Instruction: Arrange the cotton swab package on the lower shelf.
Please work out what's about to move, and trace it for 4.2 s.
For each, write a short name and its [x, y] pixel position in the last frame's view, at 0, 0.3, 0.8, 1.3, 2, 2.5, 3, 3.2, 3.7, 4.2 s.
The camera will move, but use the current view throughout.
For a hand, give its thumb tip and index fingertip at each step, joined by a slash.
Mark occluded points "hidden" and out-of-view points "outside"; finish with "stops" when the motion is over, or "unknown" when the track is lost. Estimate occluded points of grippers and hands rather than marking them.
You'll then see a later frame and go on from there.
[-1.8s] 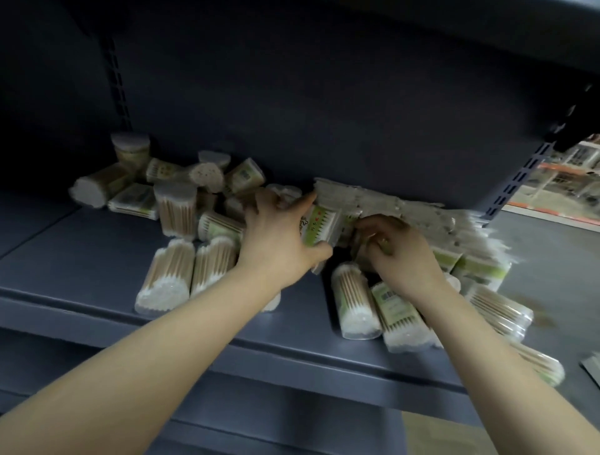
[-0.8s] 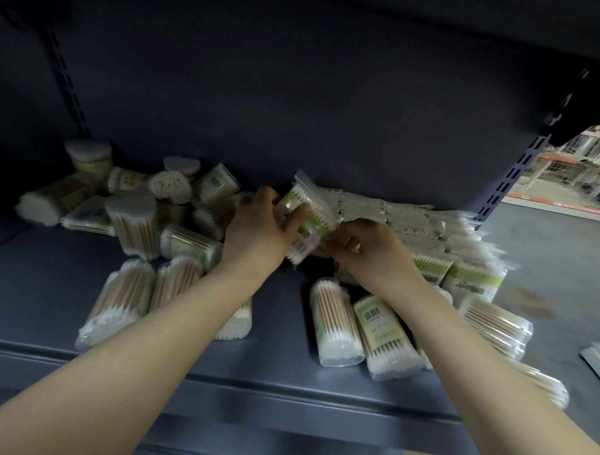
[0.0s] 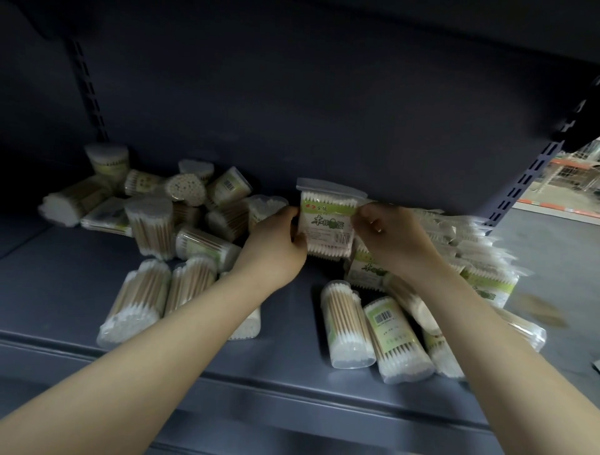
flat green-label cotton swab bag: [328, 221] [323, 225] [323, 234] [324, 250] [332, 245] [332, 244] [311, 244] stops
left hand: [302, 227]/[306, 213] [297, 227]/[299, 222] [306, 231]/[315, 186] [305, 241]/[311, 218] [315, 229]/[322, 200] [316, 236]/[320, 197] [257, 250]/[253, 247] [226, 250]/[223, 249] [134, 232]/[132, 234] [104, 226]/[119, 210]
right hand: [354, 212]/[357, 233] [348, 214]/[349, 229] [348, 234]/[341, 235] [378, 223]/[362, 206] [367, 231]/[360, 225] [374, 226]/[358, 204] [332, 217]/[316, 199] [302, 212]/[286, 195] [220, 201]/[207, 185] [168, 195]/[155, 190]

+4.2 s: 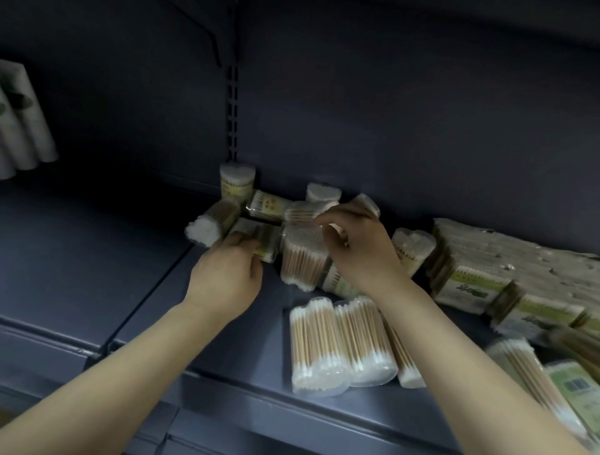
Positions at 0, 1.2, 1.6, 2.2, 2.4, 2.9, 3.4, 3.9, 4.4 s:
flat green-label cotton swab bag: [255, 238] [246, 266] [251, 266] [248, 280] [253, 287] [351, 286] [447, 304] [490, 314] [485, 303]
left hand: [253, 252]/[260, 234] [269, 279]/[258, 271] [276, 279]/[256, 252] [264, 293]/[236, 259] [270, 303]/[242, 270] [369, 310]/[339, 267] [472, 329]/[438, 254] [512, 342]/[488, 257] [510, 332]/[480, 242]
right hand: [326, 227]/[310, 220] [328, 234]/[313, 219] [341, 247]/[324, 231] [338, 253]/[320, 234] [346, 255]/[326, 238] [433, 267]/[410, 244] [520, 301]/[489, 275] [542, 300]/[511, 292] [518, 292]/[499, 280]

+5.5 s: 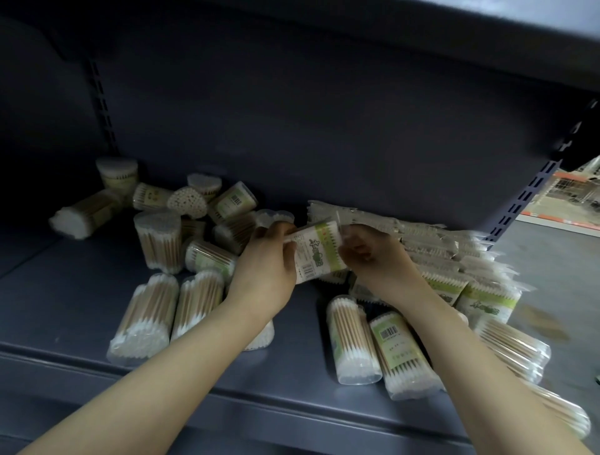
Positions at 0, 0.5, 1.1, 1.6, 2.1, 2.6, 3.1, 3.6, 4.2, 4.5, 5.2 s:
flat green-label cotton swab bag: [316, 250] [327, 253] [335, 248] [334, 250] [330, 267] [334, 270] [338, 270] [338, 270] [326, 269] stops
heart-shaped yellow-label cotton swab tub: [274, 222] [274, 222] [274, 222] [274, 222] [274, 222] [274, 222] [274, 222] [274, 222] [274, 222] [274, 222] [267, 235]
left hand: [291, 237]/[292, 220] [296, 250]/[298, 255] [310, 241]/[311, 237] [312, 243]/[309, 214] [315, 251]/[327, 225] [291, 291]/[307, 266] [297, 285]/[313, 260] [304, 287]/[310, 254] [240, 236]/[243, 225] [221, 243]/[226, 240] [232, 243]/[237, 246]
right hand: [340, 246]/[331, 230] [354, 238]/[344, 232] [355, 217]/[350, 213] [354, 219]/[348, 215] [369, 226]/[354, 225] [387, 258]/[367, 229] [390, 270]/[363, 236] [385, 267]/[361, 230] [335, 235]/[323, 211] [294, 223]/[291, 203] [271, 227]/[271, 211]

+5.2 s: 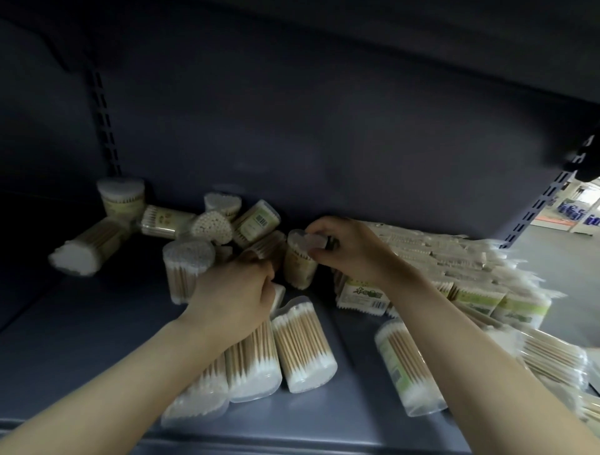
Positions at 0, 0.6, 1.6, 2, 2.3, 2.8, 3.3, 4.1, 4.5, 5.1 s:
heart-shaped yellow-label cotton swab tub: [303, 258] [331, 248] [323, 246] [323, 250] [321, 254] [320, 257] [317, 238] [319, 234] [314, 230] [314, 230]
left hand: [272, 271]/[273, 273] [332, 274]/[303, 253] [328, 268]/[300, 241] [328, 275]/[313, 218] [324, 278]/[299, 242] [322, 255]/[317, 228] [290, 269]/[304, 244] [284, 260]/[302, 221] [276, 259]/[281, 245] [260, 293]/[259, 290]
right hand: [307, 250]/[304, 232] [339, 215]/[333, 208] [342, 222]/[334, 219] [378, 229]/[364, 221] [377, 243]/[364, 231] [365, 242]/[355, 220] [358, 244]/[351, 222] [366, 239]/[358, 215] [359, 254]/[347, 239] [316, 326]/[313, 302]

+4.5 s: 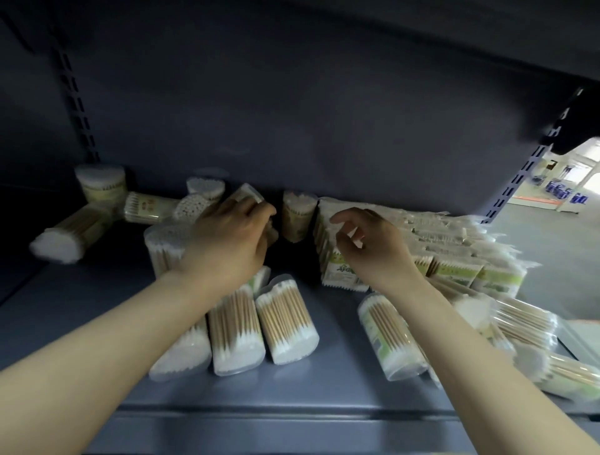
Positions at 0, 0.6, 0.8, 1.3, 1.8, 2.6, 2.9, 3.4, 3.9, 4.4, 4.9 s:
heart-shaped yellow-label cotton swab tub: [286, 320] [286, 320] [286, 320] [290, 325] [320, 279] [313, 243] [310, 239] [306, 238] [307, 239] [316, 242] [305, 237]
left hand: [257, 239]/[263, 225] [242, 272]/[241, 270] [240, 271]/[243, 266] [237, 269]/[242, 265] [287, 272]/[282, 255] [316, 272]/[292, 222] [313, 258]/[297, 226] [312, 273]/[296, 247] [325, 269]/[306, 244] [336, 273]/[316, 252] [319, 260]/[294, 224]
right hand: [341, 232]/[329, 218] [298, 302]/[295, 279] [292, 302]/[292, 268] [279, 297]/[281, 281] [325, 248]/[331, 240] [342, 215]/[339, 223] [342, 220]/[327, 203] [322, 210]/[323, 218] [331, 210]/[318, 190] [328, 207]/[319, 203] [324, 213]/[316, 200]

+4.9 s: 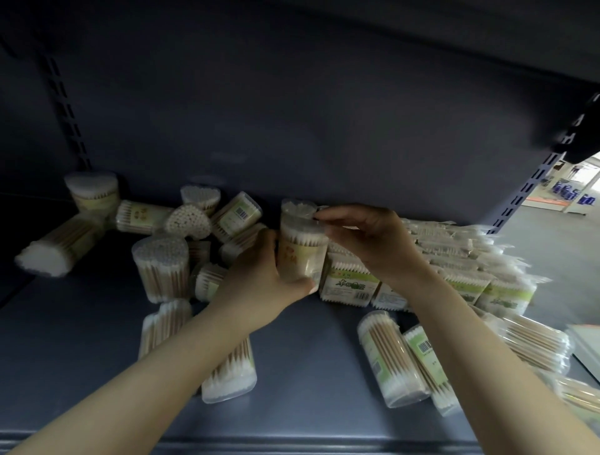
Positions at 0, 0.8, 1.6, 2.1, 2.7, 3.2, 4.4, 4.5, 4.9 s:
heart-shaped yellow-label cotton swab tub: [302, 253] [302, 274] [306, 264] [301, 249] [305, 245] [299, 247] stops
clear green-label cotton swab tub: [392, 359] [392, 359] [392, 359] [392, 359] [392, 359] [392, 359] [379, 354] [371, 349] [358, 340]
left hand: [316, 276]/[291, 237] [295, 304]/[286, 266] [298, 288]/[289, 264] [276, 268]/[288, 243] [295, 252]/[294, 224] [279, 251]/[281, 228] [292, 313]/[299, 305] [290, 315]/[297, 308] [268, 314]/[273, 308]
right hand: [323, 227]/[313, 214] [357, 234]/[340, 216] [337, 239]/[331, 215] [340, 236]/[329, 216] [337, 236]/[328, 218] [349, 231]/[337, 208] [359, 324]/[353, 305] [347, 323]/[342, 297] [333, 313]/[328, 293]

